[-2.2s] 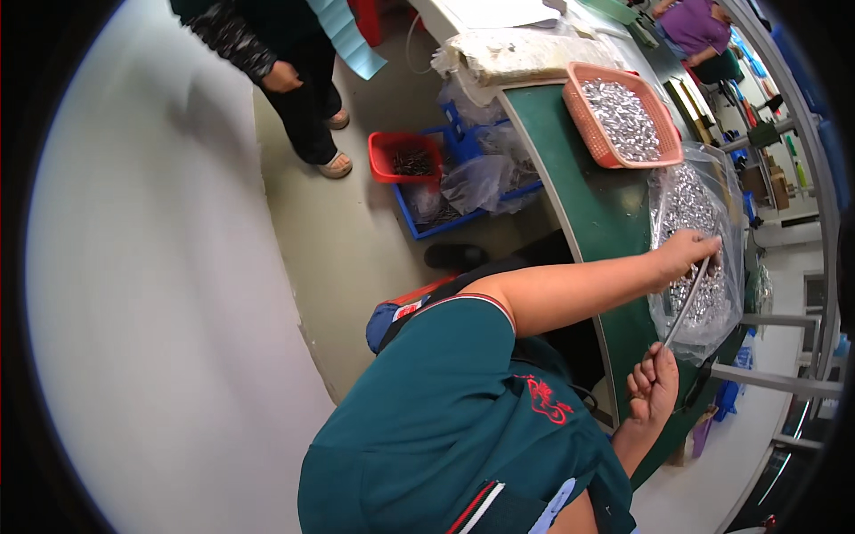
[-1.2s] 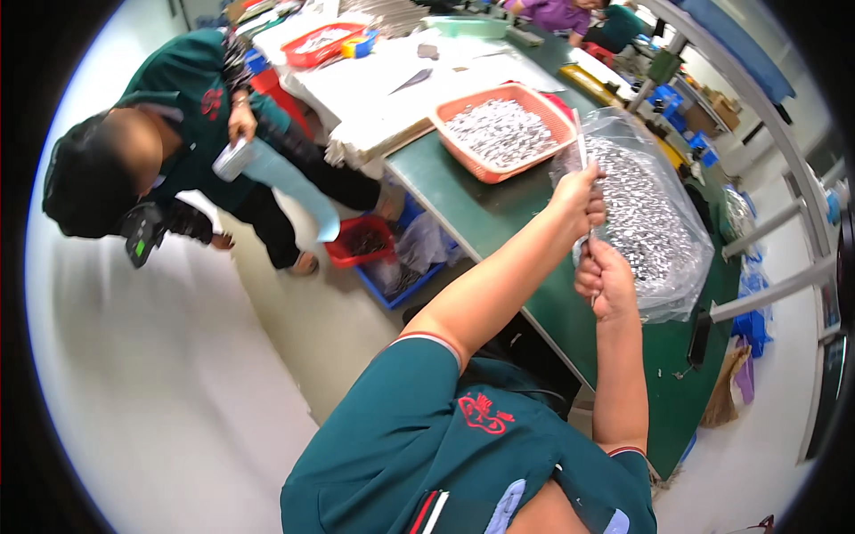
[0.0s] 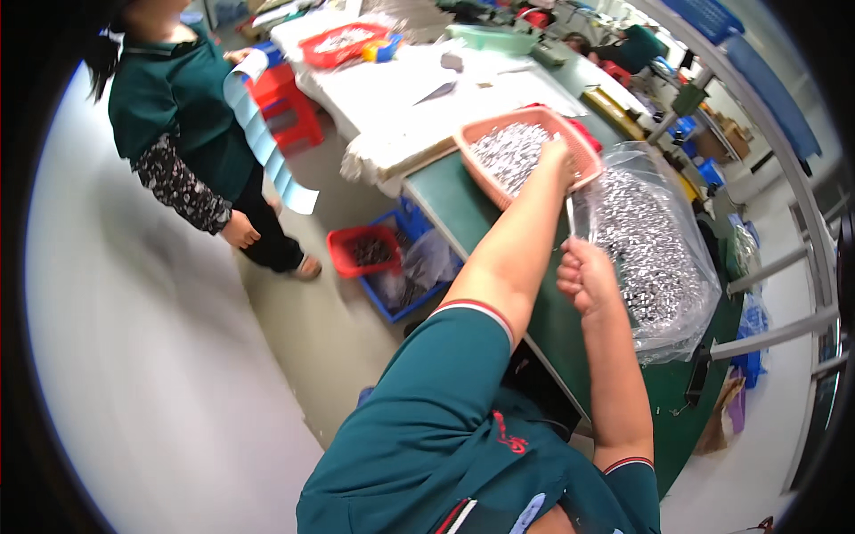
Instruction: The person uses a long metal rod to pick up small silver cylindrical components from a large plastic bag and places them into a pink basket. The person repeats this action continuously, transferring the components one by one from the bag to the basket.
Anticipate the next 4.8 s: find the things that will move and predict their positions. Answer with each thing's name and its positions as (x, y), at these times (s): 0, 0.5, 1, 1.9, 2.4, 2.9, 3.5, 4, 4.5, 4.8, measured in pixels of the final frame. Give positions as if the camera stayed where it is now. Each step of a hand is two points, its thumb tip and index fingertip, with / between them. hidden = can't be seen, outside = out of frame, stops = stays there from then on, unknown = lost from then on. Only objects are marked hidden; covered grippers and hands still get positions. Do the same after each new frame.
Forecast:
long thin metal rod: (570, 218) (613, 280) (627, 311) (651, 313) (647, 325) (642, 324) (634, 328) (656, 321) (672, 311) (664, 314)
left hand: (591, 167)/(600, 174) (574, 141)/(578, 158) (620, 190)/(614, 189) (616, 302)/(616, 297) (610, 304)/(610, 300) (604, 301)/(603, 300) (603, 296)/(601, 296) (617, 269)/(616, 265) (640, 251)/(634, 233) (647, 260)/(641, 245)
right hand: (589, 255)/(586, 264) (608, 338)/(600, 348) (625, 358)/(619, 365) (645, 358)/(638, 368) (638, 362)/(631, 372) (628, 364)/(623, 374) (616, 371)/(613, 378) (631, 375)/(630, 385) (645, 361)/(644, 366) (639, 364)/(637, 368)

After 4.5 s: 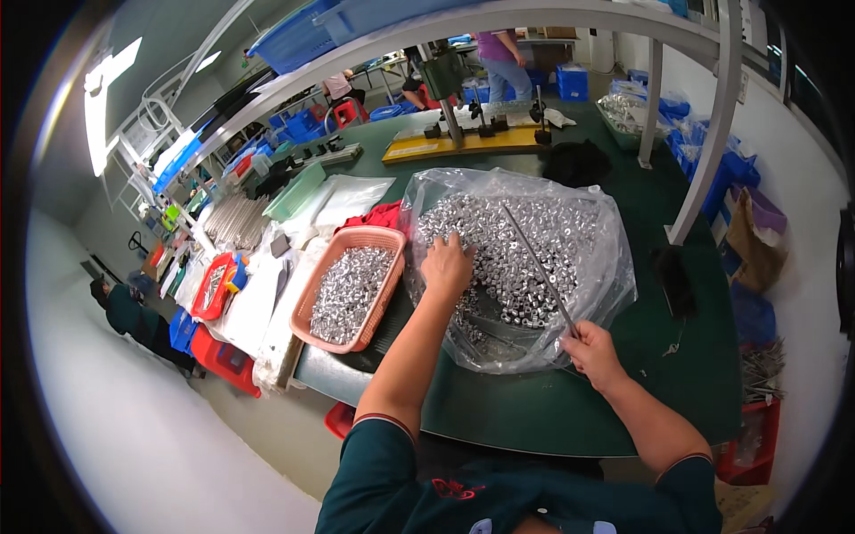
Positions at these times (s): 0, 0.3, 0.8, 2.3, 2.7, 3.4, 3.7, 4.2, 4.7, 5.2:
long thin metal rod: (541, 271) (541, 279) (536, 283) (512, 305) (520, 298) (515, 308) (518, 299) (515, 300) (515, 300) (526, 292)
left hand: (473, 251)/(455, 243) (493, 245)/(477, 238) (476, 236)/(474, 238) (454, 253)/(462, 258) (457, 248)/(473, 257) (462, 252)/(463, 271) (447, 244)/(476, 255) (434, 247)/(454, 252) (450, 249)/(463, 256) (442, 245)/(481, 253)

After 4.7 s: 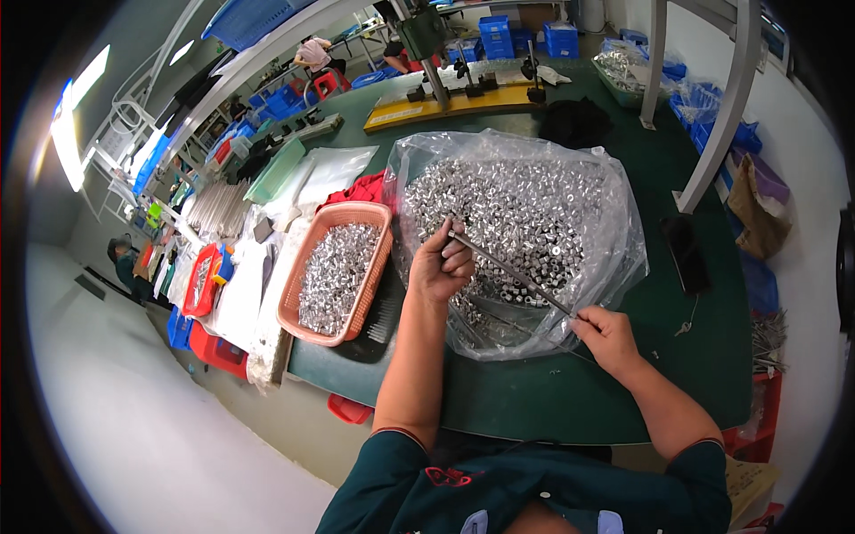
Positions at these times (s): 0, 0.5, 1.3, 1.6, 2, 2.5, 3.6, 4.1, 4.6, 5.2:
long thin metal rod: (516, 275) (528, 266) (512, 289) (512, 298) (512, 293) (514, 283) (513, 280) (524, 269) stops
left hand: (441, 222)/(456, 230) (432, 217)/(476, 224) (444, 225)/(452, 214) (457, 247)/(462, 229) (450, 230)/(452, 224) (442, 235)/(439, 224) (440, 239)/(445, 220) (454, 220)/(469, 218) (450, 226)/(462, 228) (456, 234)/(466, 238)

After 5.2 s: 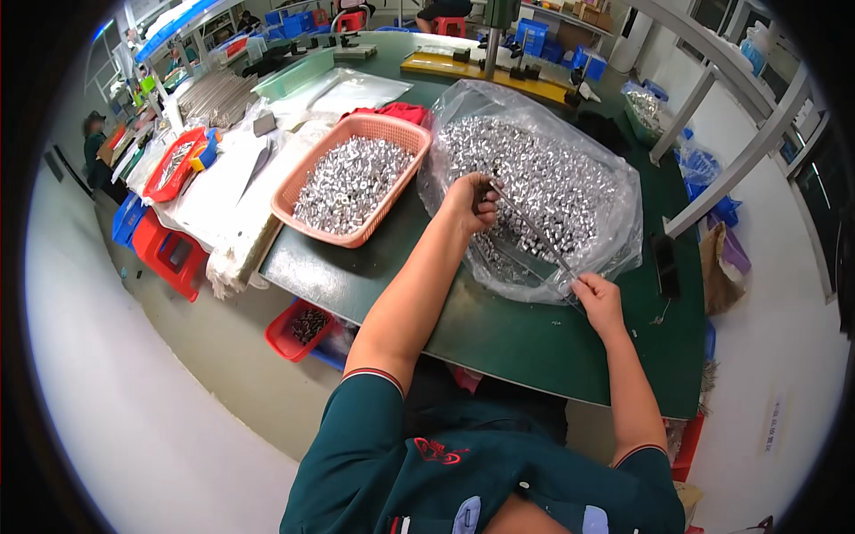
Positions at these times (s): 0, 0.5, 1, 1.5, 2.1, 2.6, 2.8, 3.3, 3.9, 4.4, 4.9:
long thin metal rod: (534, 232) (535, 236) (541, 234) (540, 226) (530, 243) (537, 239) (543, 229) (561, 216) (558, 217) (540, 230) (540, 236)
left hand: (490, 180)/(498, 186) (488, 180)/(501, 188) (493, 179)/(507, 189) (473, 169)/(491, 174) (486, 183)/(492, 165) (490, 180)/(498, 165) (524, 194)/(531, 187) (537, 227)/(536, 201) (530, 217)/(522, 206) (472, 168)/(483, 184) (482, 170)/(492, 180)

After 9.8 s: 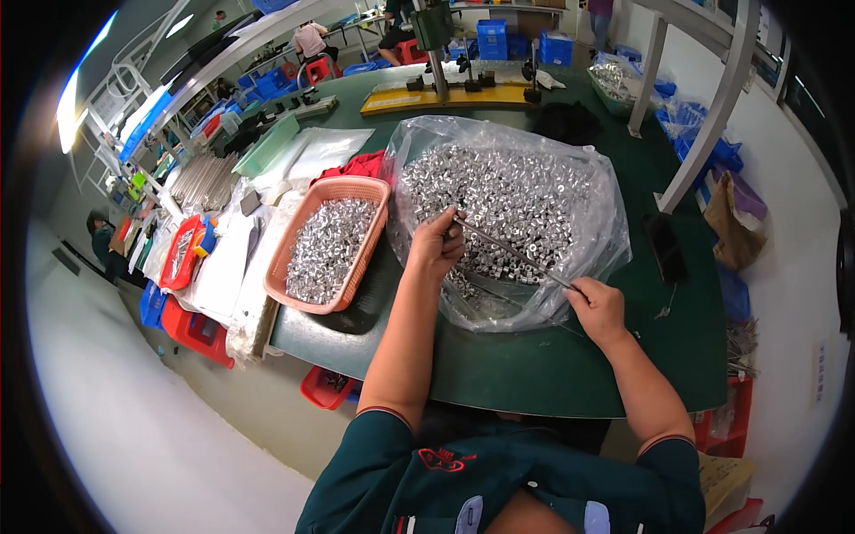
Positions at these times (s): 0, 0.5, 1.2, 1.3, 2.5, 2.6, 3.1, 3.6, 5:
left hand: (449, 206)/(460, 215) (458, 207)/(487, 223) (432, 207)/(447, 216) (432, 210)/(448, 218) (446, 208)/(459, 206) (447, 207)/(461, 208) (448, 206)/(455, 216) (451, 223)/(457, 215) (464, 219)/(466, 209)

